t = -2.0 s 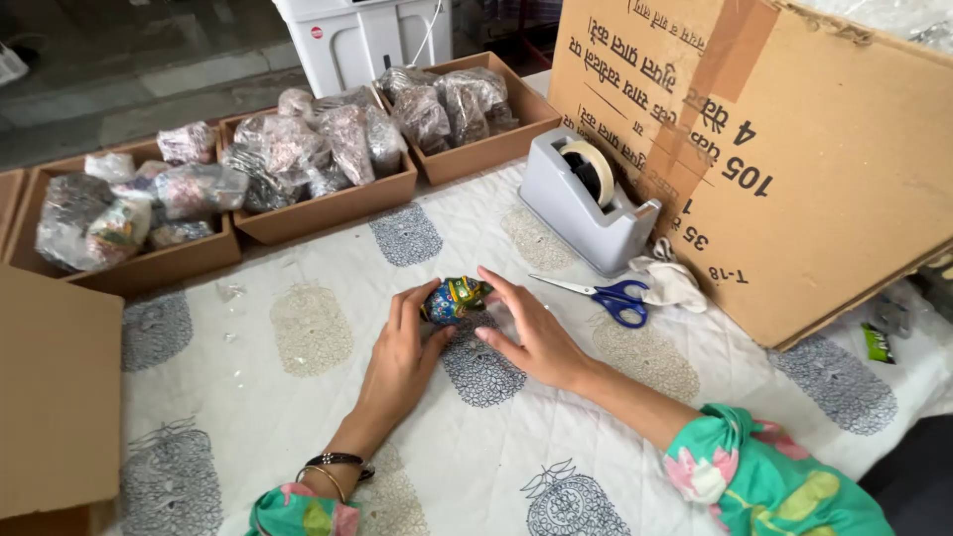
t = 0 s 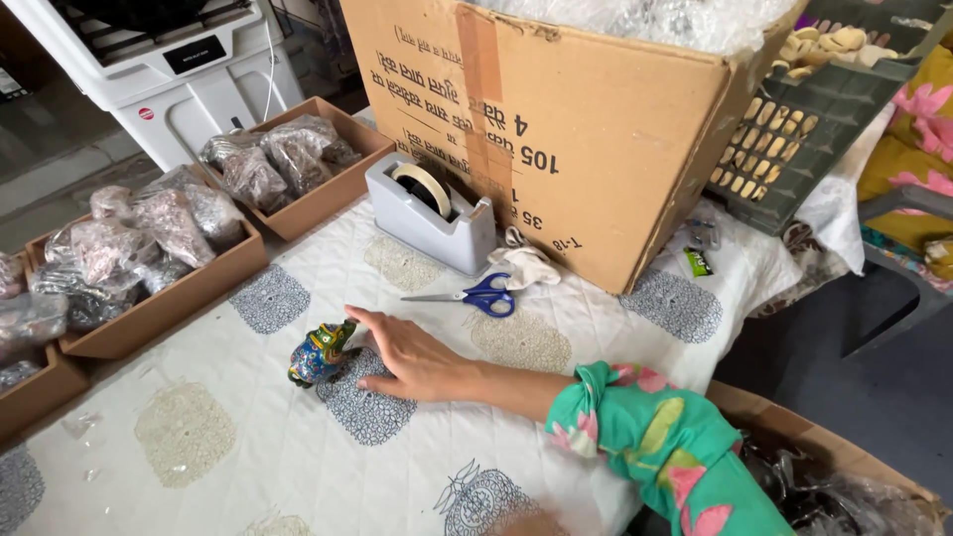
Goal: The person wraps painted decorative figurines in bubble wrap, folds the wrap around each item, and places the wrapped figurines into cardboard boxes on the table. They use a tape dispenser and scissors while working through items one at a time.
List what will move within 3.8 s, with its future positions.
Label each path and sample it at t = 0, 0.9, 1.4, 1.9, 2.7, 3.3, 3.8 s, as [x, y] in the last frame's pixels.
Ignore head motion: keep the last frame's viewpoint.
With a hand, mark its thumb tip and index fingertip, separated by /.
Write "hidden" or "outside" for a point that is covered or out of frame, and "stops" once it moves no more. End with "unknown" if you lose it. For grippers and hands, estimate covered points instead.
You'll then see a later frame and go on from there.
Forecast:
green and blue painted elephant figurine: [320, 354] [338, 370] [344, 373] [347, 371] [337, 373] stops
left hand: [500, 507]/[517, 468] [324, 363]/[312, 353] [370, 388]/[345, 343] [366, 386]/[341, 342] [358, 389]/[333, 344] stops
right hand: [361, 385]/[352, 305] [358, 392]/[351, 309] [413, 284]/[431, 238] [571, 20]/[577, 29] [594, 45]/[553, 40] [561, 50]/[541, 50] [558, 57]/[538, 50]

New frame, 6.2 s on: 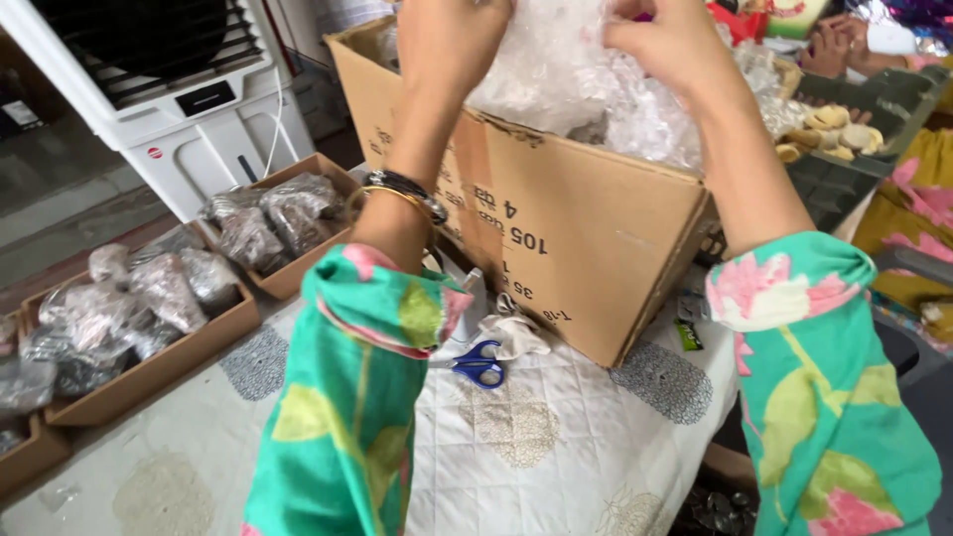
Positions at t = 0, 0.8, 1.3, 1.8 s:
crumpled bundle of bubble wrap: [581, 71] [615, 83] [608, 82] [599, 81]
right hand: [611, 47]/[610, 29] [638, 21]/outside unknown

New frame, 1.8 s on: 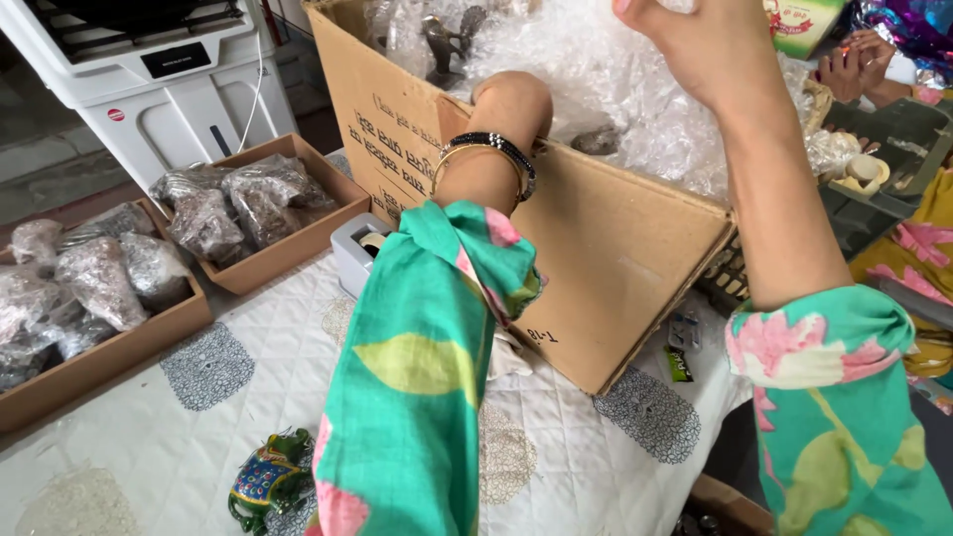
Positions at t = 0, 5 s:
crumpled bundle of bubble wrap: [610, 77] [706, 125]
right hand: [626, 14]/outside [530, 126]/[541, 118]

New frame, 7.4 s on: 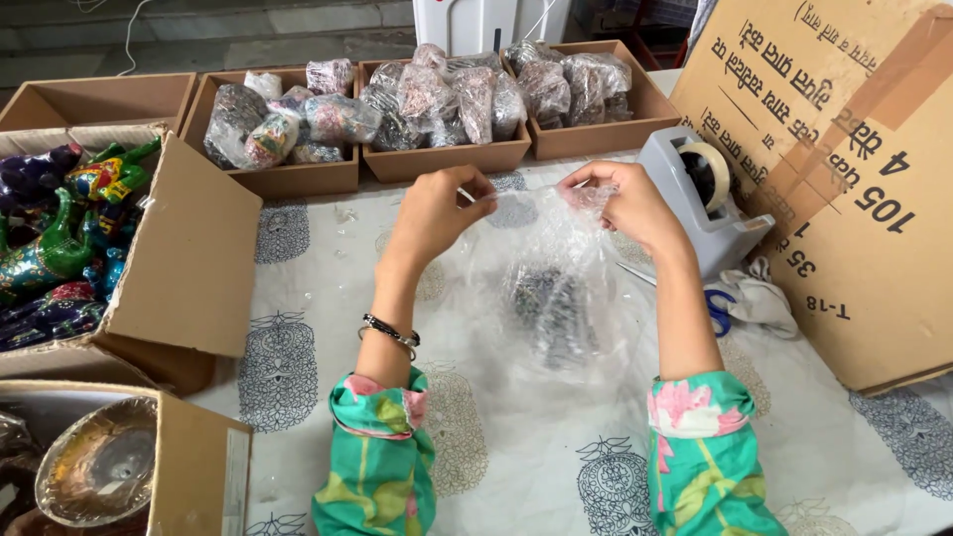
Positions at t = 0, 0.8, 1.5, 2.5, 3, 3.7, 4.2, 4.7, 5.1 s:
clear bubble wrap sheet: [543, 283] [557, 282] [524, 294] [547, 282] [553, 274] [556, 287] [499, 313] [512, 281] [526, 263]
left hand: [496, 204]/[484, 194] [478, 221]/[489, 203] [464, 189]/[462, 175] [488, 216]/[495, 188] [474, 216]/[485, 184] [542, 223]/[531, 170] [459, 213]/[473, 208] [483, 253]/[478, 220] [536, 239]/[511, 166]
right hand: [590, 205]/[564, 187] [580, 182]/[568, 181] [618, 196]/[605, 164] [574, 168]/[582, 165] [593, 163]/[600, 164] [562, 175]/[572, 178] [561, 254]/[559, 251] [579, 203]/[571, 196] [562, 199]/[556, 189]

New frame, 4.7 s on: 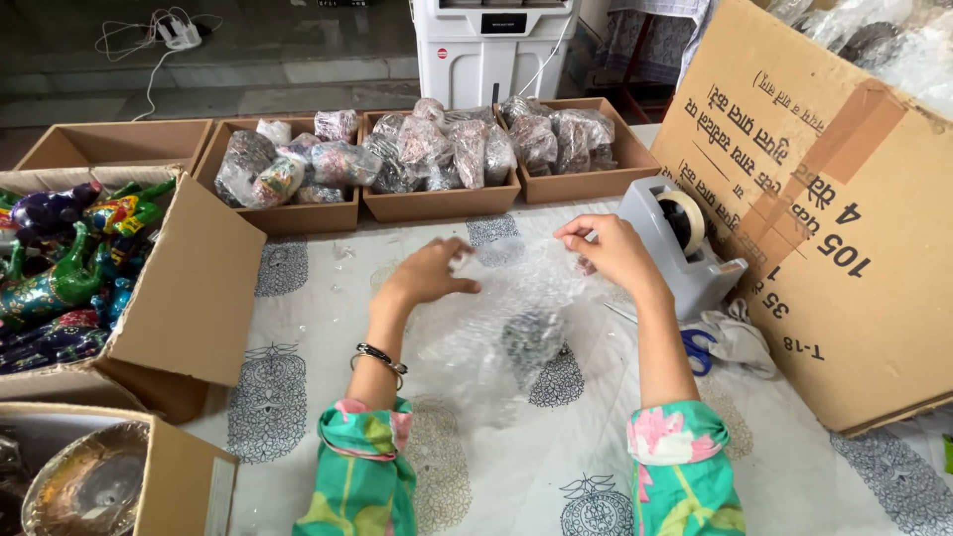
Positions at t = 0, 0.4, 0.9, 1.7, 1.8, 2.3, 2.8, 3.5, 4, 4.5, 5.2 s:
green and blue painted elephant figurine: [533, 337] [533, 337] [533, 337] [533, 337] [533, 337] [533, 337] [544, 338] [559, 340] [564, 337] [620, 289] [620, 313]
clear bubble wrap sheet: [503, 316] [515, 297] [520, 313] [508, 296] [508, 291] [460, 271] [486, 285] [471, 290] [498, 279] [488, 274] [506, 324]
left hand: [476, 288]/[472, 257] [524, 275]/[501, 208] [523, 253]/[513, 213] [462, 296]/[458, 260] [452, 289]/[444, 253] [417, 279]/[401, 240] [414, 280]/[416, 266] [407, 303]/[404, 290] [471, 314]/[464, 278] [473, 329]/[453, 270] [446, 338]/[456, 272]
right hand: [564, 243]/[558, 237] [548, 239]/[542, 230] [554, 228]/[544, 217] [601, 228]/[602, 215] [585, 222]/[584, 207] [458, 324]/[452, 285] [515, 363]/[500, 339] [547, 351]/[541, 347] [548, 358]/[539, 332] [598, 319]/[613, 274] [522, 390]/[518, 321]

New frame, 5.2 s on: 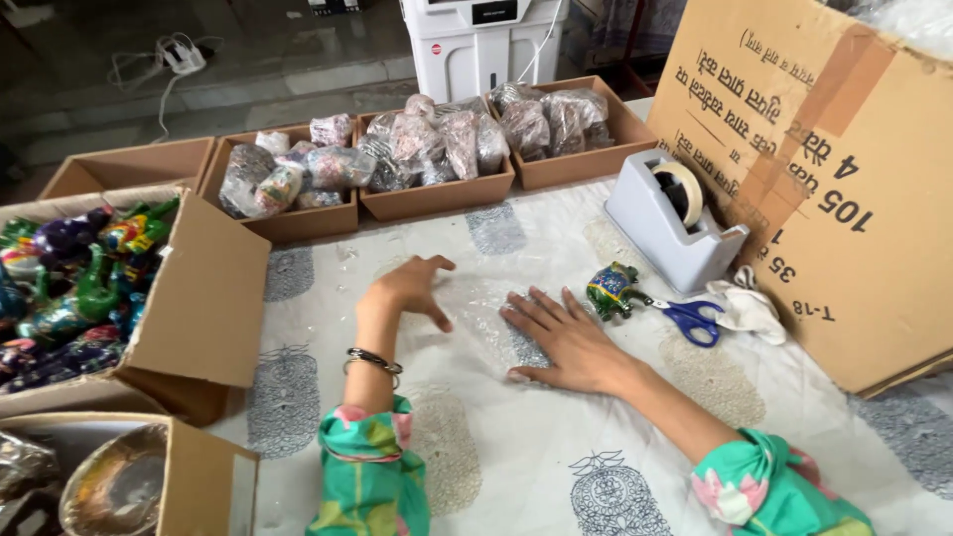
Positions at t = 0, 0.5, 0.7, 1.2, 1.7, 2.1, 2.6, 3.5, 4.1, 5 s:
clear bubble wrap sheet: [499, 313] [495, 309] [507, 313] [501, 314] [504, 317] [499, 320] [487, 341] stops
left hand: [442, 331]/[448, 265] [435, 304]/[430, 277] [441, 295]/[436, 272] [446, 308]/[424, 256] [473, 319]/[433, 249] [475, 323]/[441, 249] [504, 327]/[490, 287] [566, 372]/[541, 305] [568, 379]/[549, 311] [571, 380]/[551, 309]
right hand: [517, 376]/[509, 309] [505, 359]/[499, 323] [474, 377]/[475, 318] [462, 403]/[451, 359] [456, 471]/[440, 373] [454, 532]/[440, 464] [512, 394]/[504, 357] [570, 339]/[568, 323] [563, 333]/[562, 321] [570, 322]/[581, 321]

